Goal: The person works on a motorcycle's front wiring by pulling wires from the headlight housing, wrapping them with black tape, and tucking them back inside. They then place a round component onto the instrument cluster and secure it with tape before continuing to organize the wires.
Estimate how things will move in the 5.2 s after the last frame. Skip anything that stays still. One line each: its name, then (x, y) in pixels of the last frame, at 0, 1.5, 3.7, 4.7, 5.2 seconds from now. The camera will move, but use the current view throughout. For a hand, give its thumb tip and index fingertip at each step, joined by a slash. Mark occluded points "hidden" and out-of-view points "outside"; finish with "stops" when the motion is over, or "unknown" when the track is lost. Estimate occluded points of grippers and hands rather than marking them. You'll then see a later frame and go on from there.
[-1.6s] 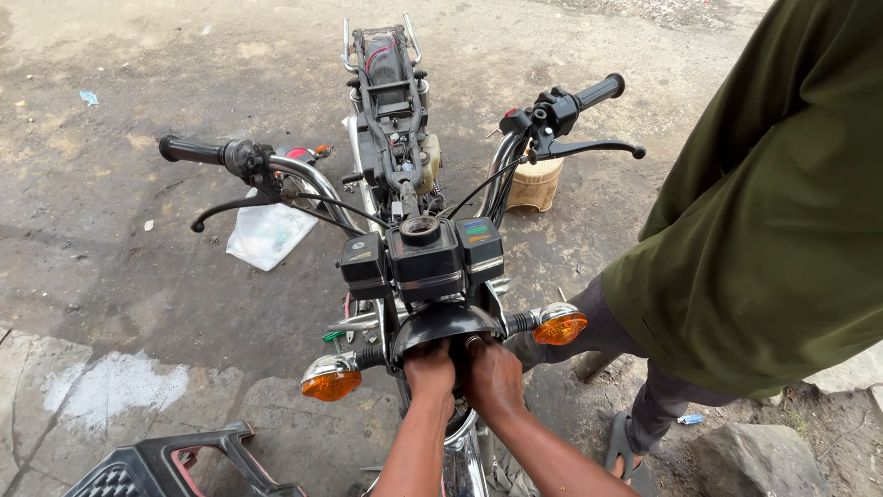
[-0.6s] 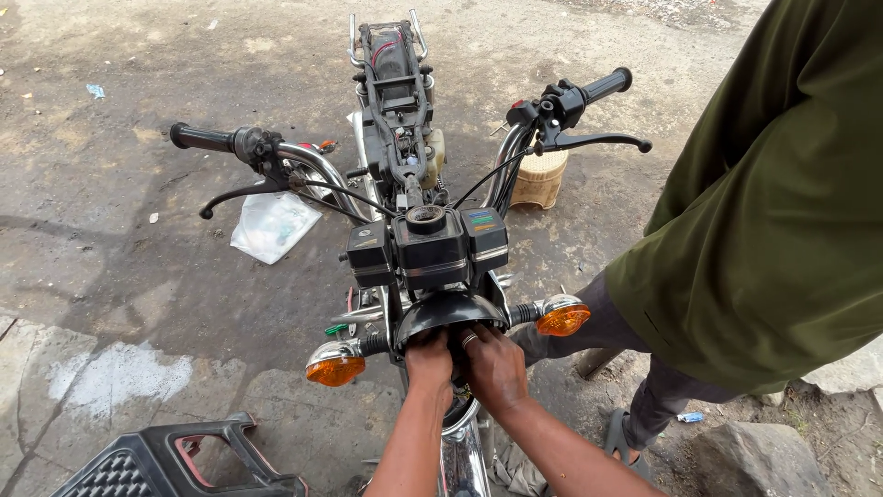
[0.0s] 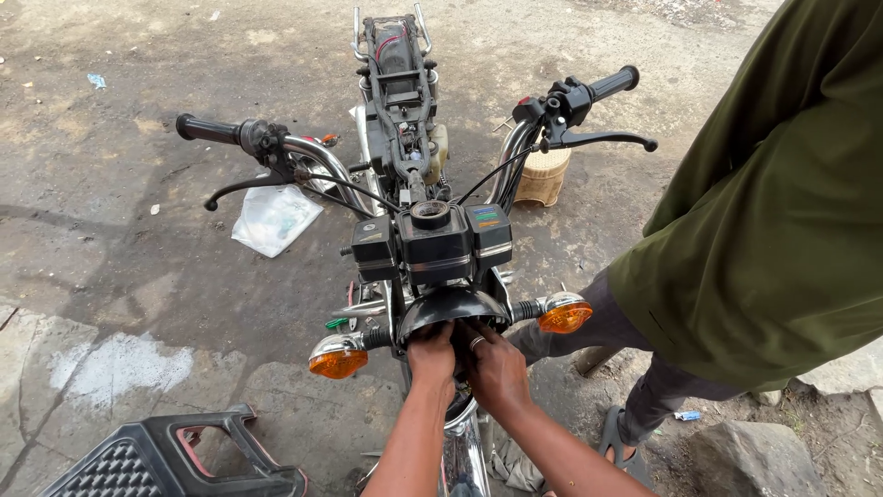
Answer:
bundle of multicolored wires: (462, 364) (465, 362) (445, 361) (454, 363) (454, 363)
right hand: (466, 351)/(461, 324) (481, 342)/(474, 339) (463, 325)/(473, 330) outside/(544, 473) unknown

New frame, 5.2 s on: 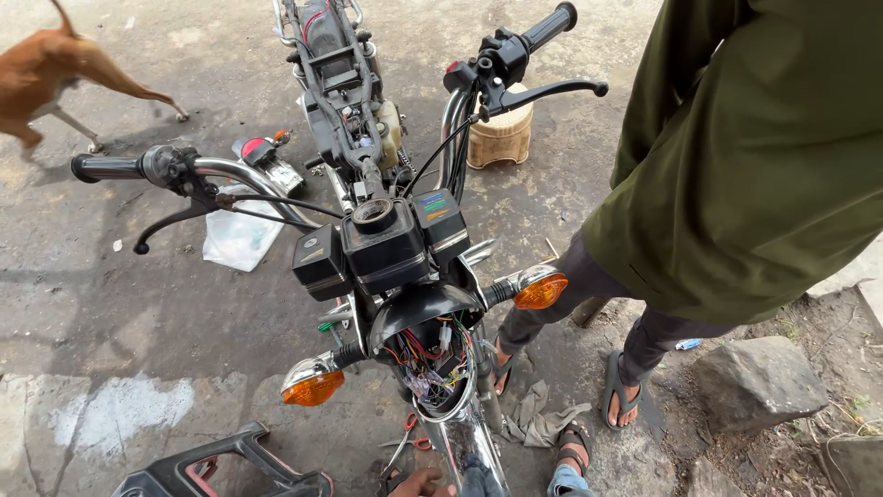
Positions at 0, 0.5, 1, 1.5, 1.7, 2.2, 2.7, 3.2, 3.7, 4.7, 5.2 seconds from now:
roll of black tape: (373, 215) (373, 215) (373, 215) (373, 215) (373, 215) (373, 215) (361, 218) (355, 314) (345, 345) (346, 353) (339, 350)
bundle of multicolored wires: (426, 359) (426, 359) (424, 354) (431, 347) (426, 349) (422, 358) (410, 367) stops
left hand: (393, 411)/(392, 405) (504, 415)/(471, 381) (482, 412)/(443, 361) (482, 383)/(437, 335) (478, 380)/(435, 343) (491, 407)/(459, 371) (349, 233)/(346, 205) (365, 357)/(360, 334) (354, 397)/(346, 374) (350, 407)/(347, 376) (338, 411)/(340, 369)

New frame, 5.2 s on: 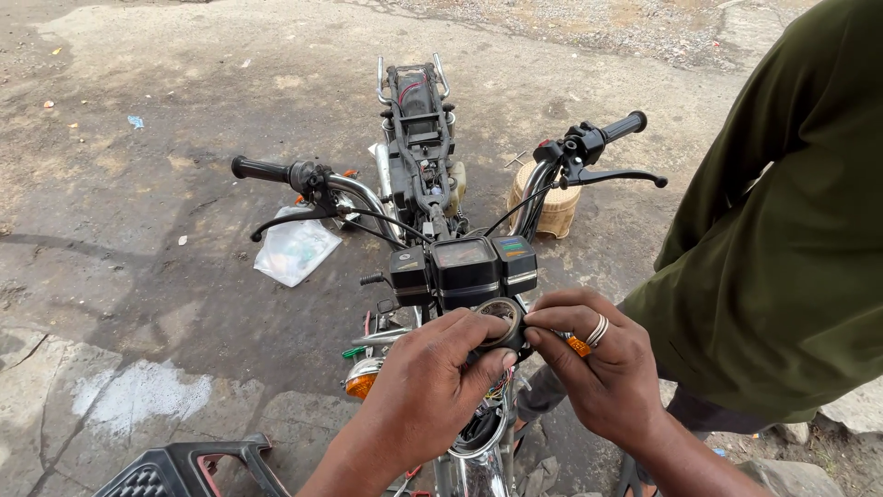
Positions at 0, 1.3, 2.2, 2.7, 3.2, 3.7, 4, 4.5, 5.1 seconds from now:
roll of black tape: (498, 322) (529, 220) (475, 222) (477, 249) (469, 234) stops
strip of black tape: hidden hidden hidden (626, 464) (573, 446) (586, 447) (602, 461) (616, 434) (554, 395)
left hand: (509, 359)/(504, 332) (521, 266)/(529, 248) (475, 230)/(467, 224) (475, 250)/(472, 245) (583, 458)/(586, 448) (572, 458)/(576, 463) (591, 471)/(591, 474) (572, 471)/(559, 443) (542, 415)/(516, 376)
right hand: (528, 342)/(530, 321) (549, 254)/(557, 245) (579, 449)/(573, 442) (641, 461)/(627, 461) (612, 480)/(568, 424) (603, 472)/(603, 404) (623, 462)/(607, 444) (633, 442)/(626, 439) (563, 389)/(566, 393)

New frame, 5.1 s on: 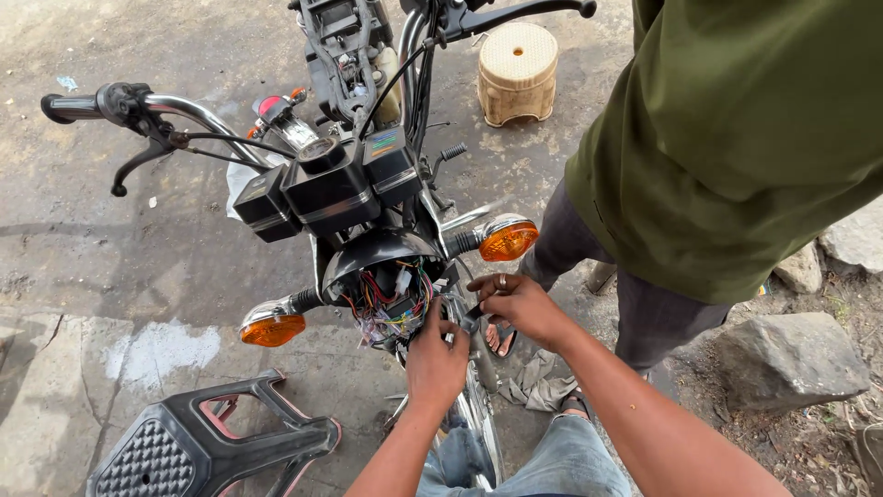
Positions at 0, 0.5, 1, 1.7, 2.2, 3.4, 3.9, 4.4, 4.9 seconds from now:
strip of black tape: (476, 312) (449, 306) (449, 305) (449, 299) (443, 297) (437, 306) (438, 303) (440, 299) (434, 308)
left hand: (464, 334)/(438, 299) (439, 311)/(430, 293) (439, 311)/(437, 296) (437, 314)/(437, 299) (433, 303)/(430, 301) (433, 306)/(435, 302) (437, 337)/(442, 316) (439, 332)/(436, 304) (435, 322)/(433, 308)
right hand: (484, 304)/(489, 308) (462, 309)/(452, 301) (466, 308)/(468, 310) (463, 294)/(460, 296) (459, 293)/(456, 295) (446, 304)/(445, 302) (452, 308)/(448, 303) (450, 300)/(446, 300) (443, 305)/(443, 305)

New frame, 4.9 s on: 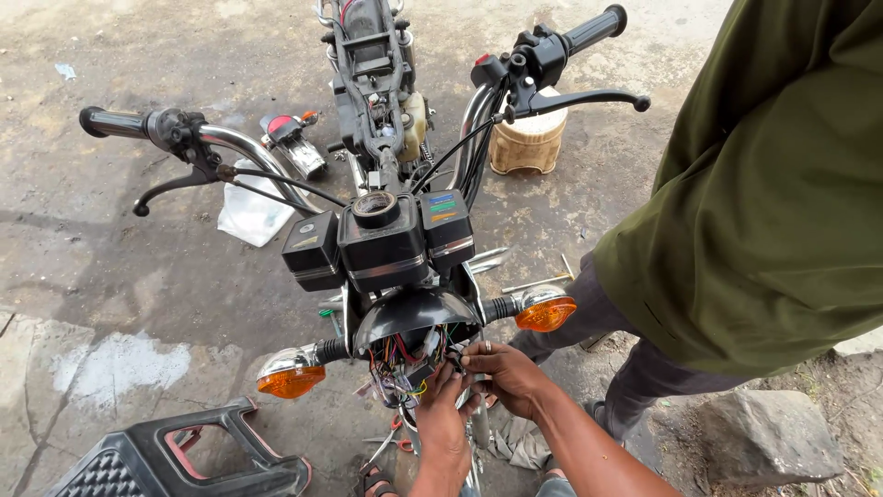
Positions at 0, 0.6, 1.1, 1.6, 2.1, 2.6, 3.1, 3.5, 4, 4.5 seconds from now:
strip of black tape: (455, 360) (454, 362) (454, 358) (461, 362) (471, 357) (471, 349) (475, 346) (470, 346) (464, 352) (463, 359)
left hand: (456, 376)/(452, 360) (447, 374)/(444, 368) (452, 372)/(447, 365) (465, 370)/(457, 359) (486, 386)/(467, 365) (491, 369)/(465, 344) (475, 368)/(467, 349) (479, 379)/(470, 349) (472, 395)/(463, 347) (470, 380)/(457, 353)
right hand: (465, 359)/(465, 358) (464, 363)/(463, 362) (465, 357)/(459, 359) (475, 375)/(459, 356) (481, 352)/(467, 354) (483, 350)/(472, 354) (482, 345)/(478, 352) (477, 342)/(492, 340) (472, 359)/(470, 356) (467, 358)/(470, 361)

